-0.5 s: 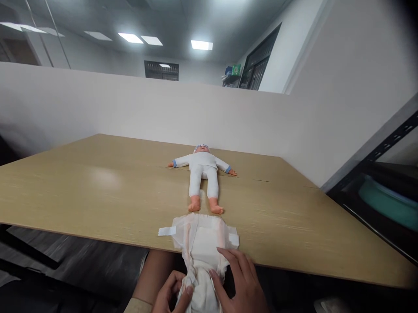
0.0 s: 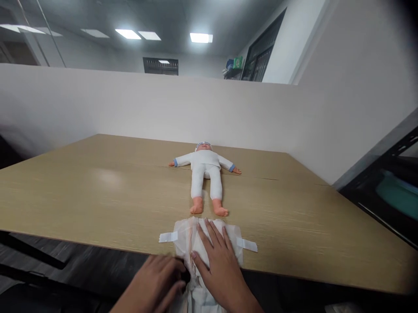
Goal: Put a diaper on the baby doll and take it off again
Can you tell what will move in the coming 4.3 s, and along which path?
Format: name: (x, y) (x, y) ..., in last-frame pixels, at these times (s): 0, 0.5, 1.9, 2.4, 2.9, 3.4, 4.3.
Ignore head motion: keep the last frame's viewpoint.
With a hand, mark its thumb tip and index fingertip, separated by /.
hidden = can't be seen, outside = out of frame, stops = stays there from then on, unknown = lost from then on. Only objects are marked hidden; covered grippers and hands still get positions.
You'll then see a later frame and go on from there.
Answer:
baby doll in white outfit: (206, 164) (206, 164) (201, 151) (204, 162) (202, 174) stops
white diaper with orange print: (204, 259) (205, 253) (202, 189) (203, 188) (203, 188) (202, 188) (203, 169)
left hand: (183, 284)/(185, 279) (196, 202)/(221, 199) (217, 157)/(219, 152) (202, 182)/(207, 174) (176, 198)/(193, 193) (193, 200)/(194, 193) (198, 156)/(197, 162)
right hand: (195, 250)/(197, 225) (196, 251)/(196, 222) (207, 173)/(204, 172) (217, 182)/(211, 169) (228, 198)/(214, 194) (214, 204)/(211, 191) (211, 159)/(210, 163)

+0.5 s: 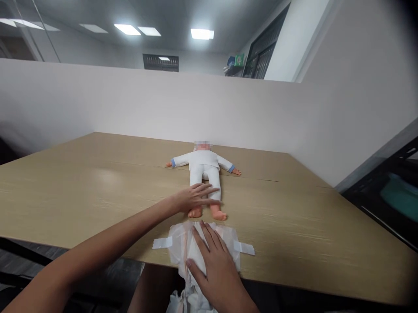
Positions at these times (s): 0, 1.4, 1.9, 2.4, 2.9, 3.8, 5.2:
baby doll in white outfit: (204, 165) (199, 151) (202, 163) (200, 173) stops
white diaper with orange print: (201, 259) (199, 191) (200, 190) (200, 190) (200, 190) (201, 170) (202, 187)
left hand: (193, 204)/(219, 202) (215, 158)/(218, 153) (199, 184)/(205, 176) (173, 200)/(190, 195) (190, 203)/(191, 195) (196, 156)/(195, 163) (217, 182)/(215, 172)
right hand: (191, 258)/(192, 227) (205, 174)/(202, 173) (216, 184)/(209, 171) (227, 200)/(212, 197) (212, 207)/(209, 193) (210, 159)/(209, 164) (229, 178)/(232, 188)

